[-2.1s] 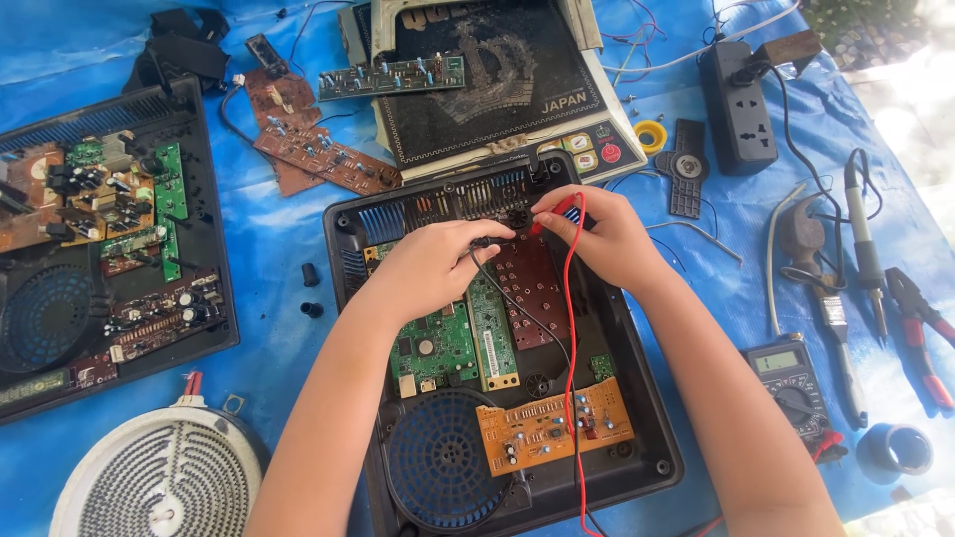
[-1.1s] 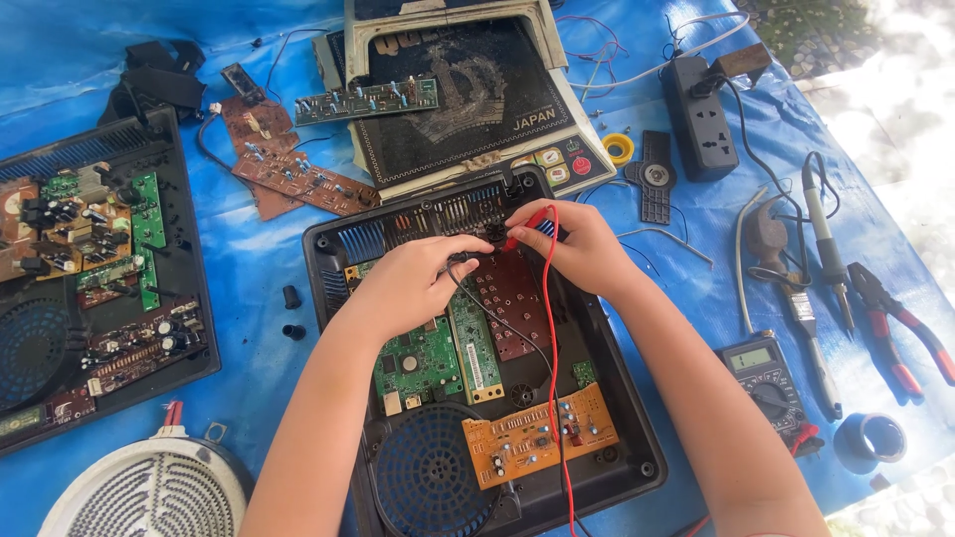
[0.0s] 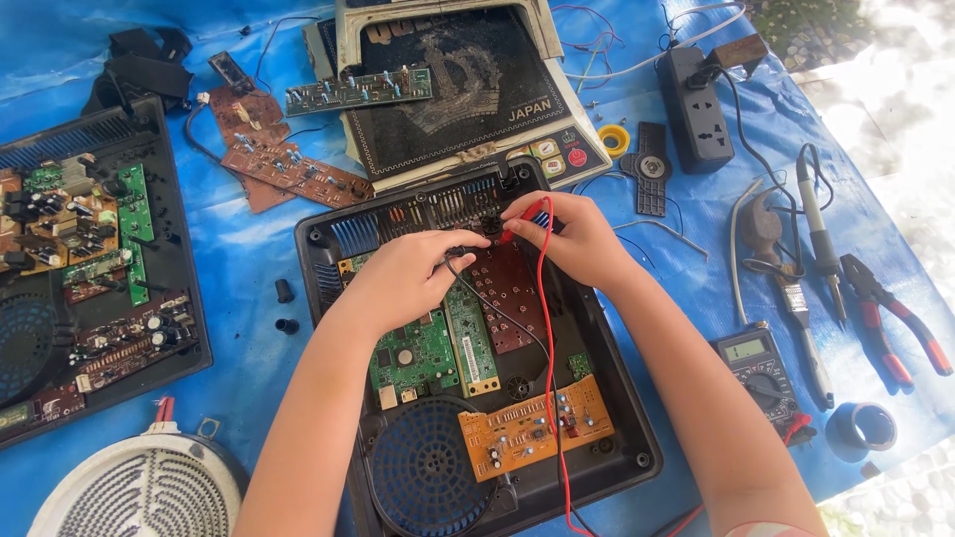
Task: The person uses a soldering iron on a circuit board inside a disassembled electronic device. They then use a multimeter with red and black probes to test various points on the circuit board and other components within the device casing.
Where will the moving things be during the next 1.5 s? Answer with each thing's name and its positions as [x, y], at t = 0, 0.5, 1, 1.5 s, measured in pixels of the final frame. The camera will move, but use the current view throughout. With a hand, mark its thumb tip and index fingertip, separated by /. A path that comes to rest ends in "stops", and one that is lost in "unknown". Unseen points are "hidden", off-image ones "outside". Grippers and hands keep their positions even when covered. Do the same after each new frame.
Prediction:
left hand: [467, 259]/[481, 245] [468, 260]/[481, 248] [460, 261]/[476, 249] [463, 265]/[462, 248]

